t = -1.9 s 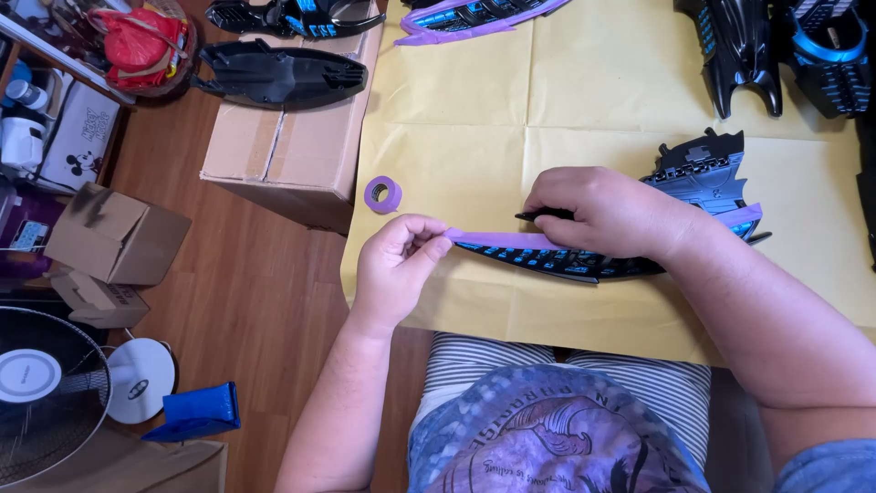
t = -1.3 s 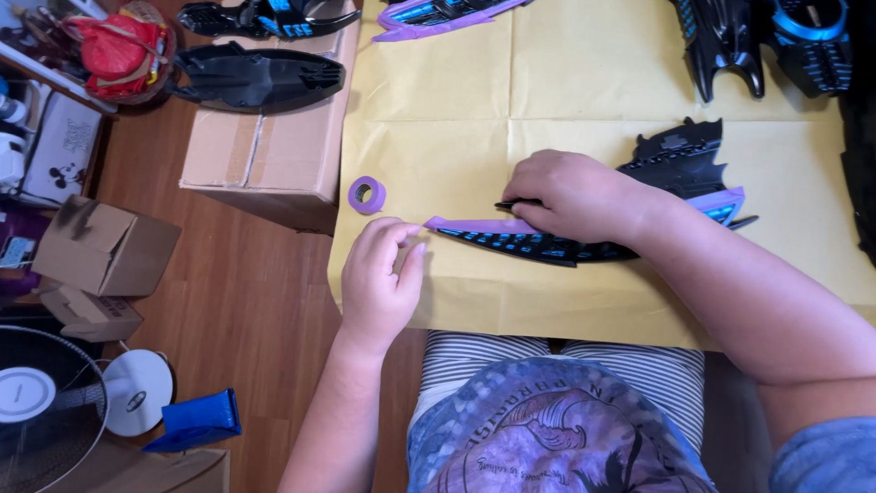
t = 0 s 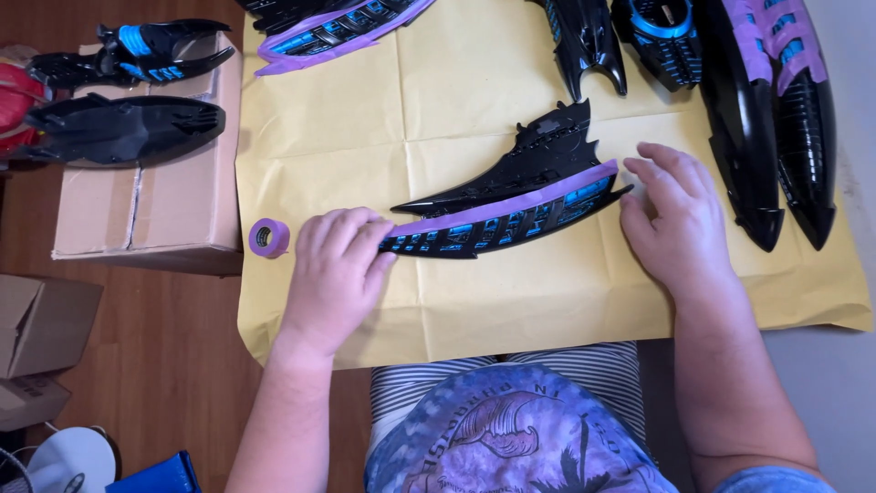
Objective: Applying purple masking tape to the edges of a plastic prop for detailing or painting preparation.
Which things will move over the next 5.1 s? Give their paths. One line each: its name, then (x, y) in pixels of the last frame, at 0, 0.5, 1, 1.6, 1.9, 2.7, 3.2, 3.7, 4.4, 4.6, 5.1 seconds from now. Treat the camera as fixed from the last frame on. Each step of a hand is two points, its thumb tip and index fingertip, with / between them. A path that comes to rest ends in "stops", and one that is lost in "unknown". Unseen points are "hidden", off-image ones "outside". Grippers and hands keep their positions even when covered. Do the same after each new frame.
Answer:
black and blue fin-shaped plastic prop: (520, 197) (489, 200) (476, 195) stops
purple masking tape roll: (268, 237) (268, 237) (241, 242) (414, 321) (431, 320) (418, 324) (449, 314) (500, 294) (364, 303) (304, 299) (466, 283)
left hand: (389, 256)/(389, 227) (388, 243)/(384, 217) (243, 263)/(234, 250) (423, 350)/(420, 323) (446, 350)/(433, 325) (440, 338)/(411, 344) (472, 319)/(437, 335) (529, 292)/(494, 314) (388, 297)/(356, 317) (326, 289)/(295, 314) (484, 274)/(455, 298)
right hand: (633, 194)/(629, 163) (575, 207)/(580, 154) (571, 216)/(575, 193) (425, 333)/(424, 298) (455, 321)/(458, 314) (483, 353)/(488, 250) (513, 296)/(517, 294) (615, 254)/(624, 241) (512, 282)/(520, 280) (455, 289)/(461, 286) (589, 209)/(592, 195)

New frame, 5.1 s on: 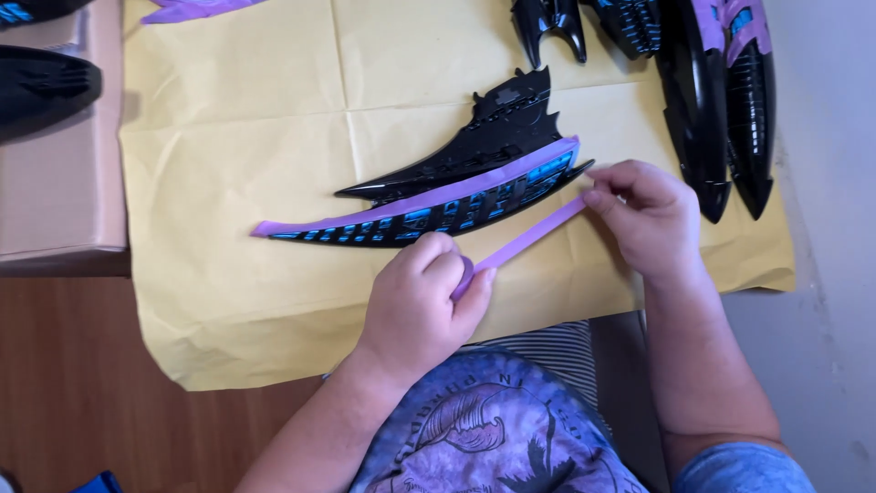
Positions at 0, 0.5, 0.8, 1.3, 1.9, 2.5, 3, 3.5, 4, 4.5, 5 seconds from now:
purple masking tape roll: (461, 275) hidden hidden hidden hidden hidden hidden hidden (566, 239) stops
left hand: (486, 268)/(453, 294) (523, 250)/(518, 249) (561, 264)/(579, 215) (567, 260)/(577, 224) (588, 254)/(596, 227) (599, 255)/(605, 228) (498, 268)/(519, 245) (458, 248)/(489, 207) (568, 232)/(558, 236) (564, 217)/(561, 220) (574, 231)/(588, 229)
right hand: (585, 189)/(590, 175) (595, 156)/(604, 129) (593, 141)/(593, 109) (583, 145)/(582, 117) (580, 142)/(576, 117) (577, 139)/(575, 117) (608, 214)/(639, 198) (576, 228)/(597, 212) (587, 218)/(613, 189) (581, 258)/(579, 269) (618, 206)/(630, 178)

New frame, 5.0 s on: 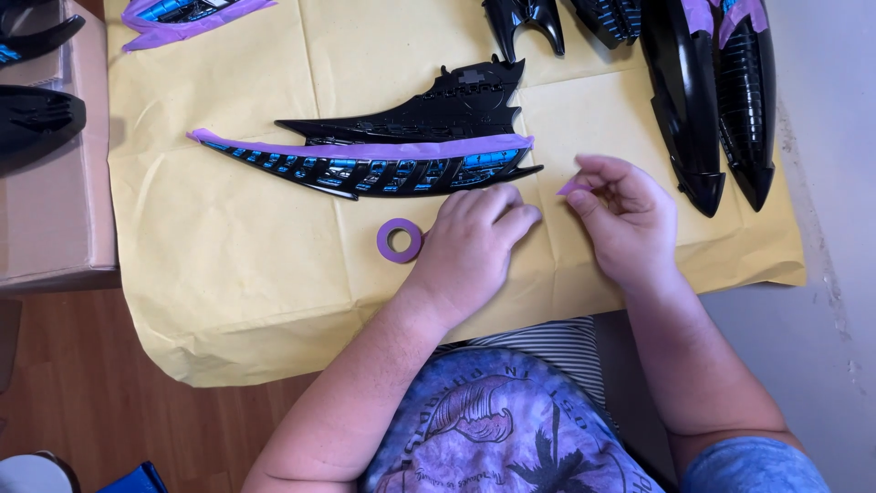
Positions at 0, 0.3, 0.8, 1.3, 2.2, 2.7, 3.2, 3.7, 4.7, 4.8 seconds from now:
black and blue fin-shaped plastic prop: (408, 145) (408, 145) (408, 145) (408, 145) (408, 145) (386, 146) (370, 143) (427, 148) (369, 141) (370, 141)
purple masking tape roll: (400, 240) (400, 240) (419, 223) (446, 224) stops
short piece of purple tape: (568, 188) (560, 168) (543, 132) (539, 126) (532, 137) (529, 143) (558, 129) (543, 133) (477, 110) (479, 111)
left hand: (514, 221)/(531, 217) (511, 218)/(534, 211) (532, 238)/(553, 227) (532, 292)/(546, 291) (513, 342)/(519, 344) (497, 196)/(498, 140) (498, 177)/(485, 106) (443, 108)/(426, 104) (354, 95)/(353, 59) (355, 96)/(353, 56)
right hand: (570, 192)/(579, 162) (558, 170)/(565, 169) (554, 127)/(550, 123) (547, 128)/(547, 125) (459, 208)/(441, 151) (528, 141)/(529, 129) (561, 124)/(567, 118) (547, 139)/(555, 134) (480, 112)/(486, 106) (482, 111)/(487, 104)

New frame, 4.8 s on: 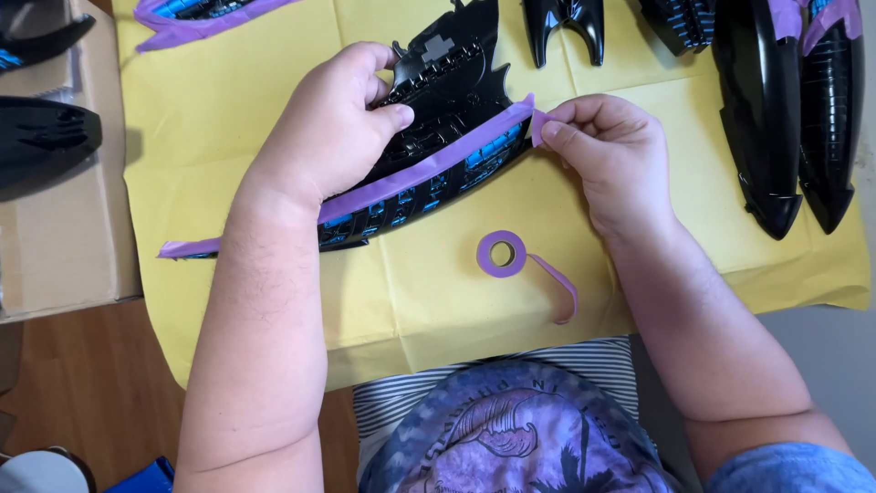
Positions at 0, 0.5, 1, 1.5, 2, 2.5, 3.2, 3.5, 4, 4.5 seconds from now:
left hand: (405, 112)/(400, 64) (406, 119)/(407, 81) (408, 119)/(409, 84) (408, 119)/(408, 79) stops
right hand: (543, 128)/(550, 121) (540, 123)/(546, 121) (537, 123)/(543, 123) (535, 123)/(544, 122) (534, 123)/(543, 124) (538, 123)/(545, 125) (533, 126)/(560, 112) (539, 116)/(554, 96) (534, 160)/(544, 96) (545, 141)/(539, 99)

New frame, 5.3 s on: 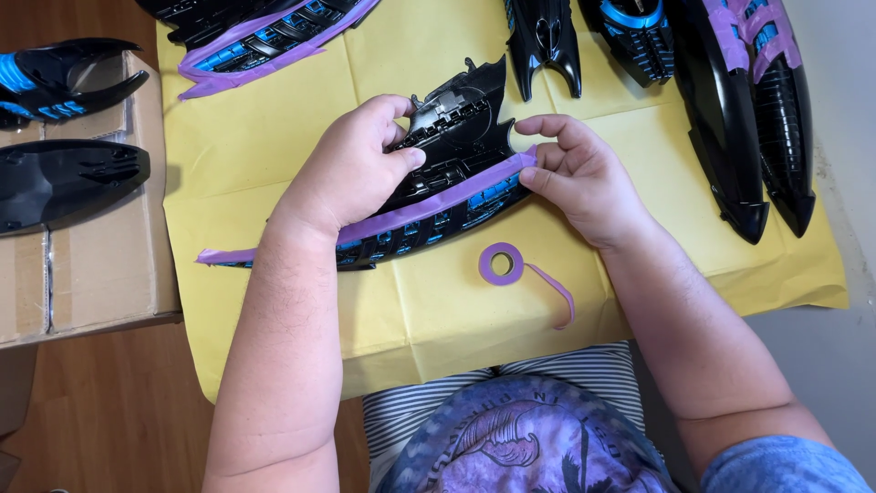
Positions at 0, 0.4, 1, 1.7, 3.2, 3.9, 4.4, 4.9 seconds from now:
black and blue fin-shaped plastic prop: (426, 189) (404, 195) (391, 201) stops
short piece of purple tape: (527, 162) (506, 164) (508, 171) (508, 171) (508, 171) hidden hidden hidden
short piece of purple tape: hidden hidden hidden hidden (521, 227) (502, 196) stops
left hand: (413, 161)/(419, 115) (402, 159)/(392, 126) (553, 281)/(544, 262) (528, 330)/(524, 337) (512, 242)/(508, 250) (489, 252)/(474, 207) (489, 252)/(485, 203) (489, 250)/(486, 198)
right hand: (520, 175)/(520, 125) (581, 191)/(580, 170) (576, 287)/(577, 287) (560, 359)/(565, 370) (529, 216)/(537, 199) (513, 179)/(509, 169) (514, 180)/(511, 177) (514, 183)/(514, 176)

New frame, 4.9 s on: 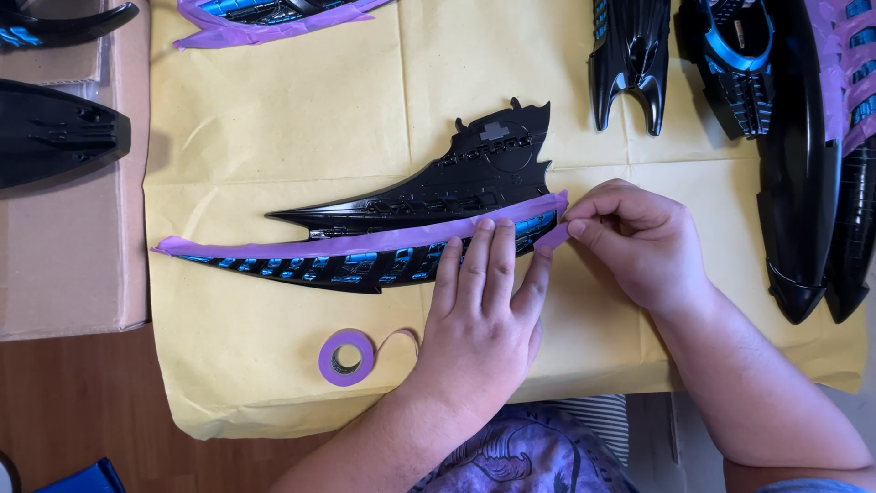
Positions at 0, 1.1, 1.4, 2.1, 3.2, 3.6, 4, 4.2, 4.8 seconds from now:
left hand: (533, 303)/(546, 248) (530, 302)/(537, 250) (538, 282)/(545, 237) (533, 274)/(552, 234) (532, 280)/(549, 240) (533, 291)/(545, 245) (523, 298)/(532, 252) (522, 298)/(534, 255) (525, 320)/(530, 287)
right hand: (569, 224)/(571, 217) (565, 219)/(565, 222) (565, 219)/(564, 221) (565, 211)/(559, 209) (552, 218)/(568, 171) (552, 216)/(566, 169) (563, 204)/(575, 158) (561, 207)/(573, 160) (575, 201)/(583, 166)

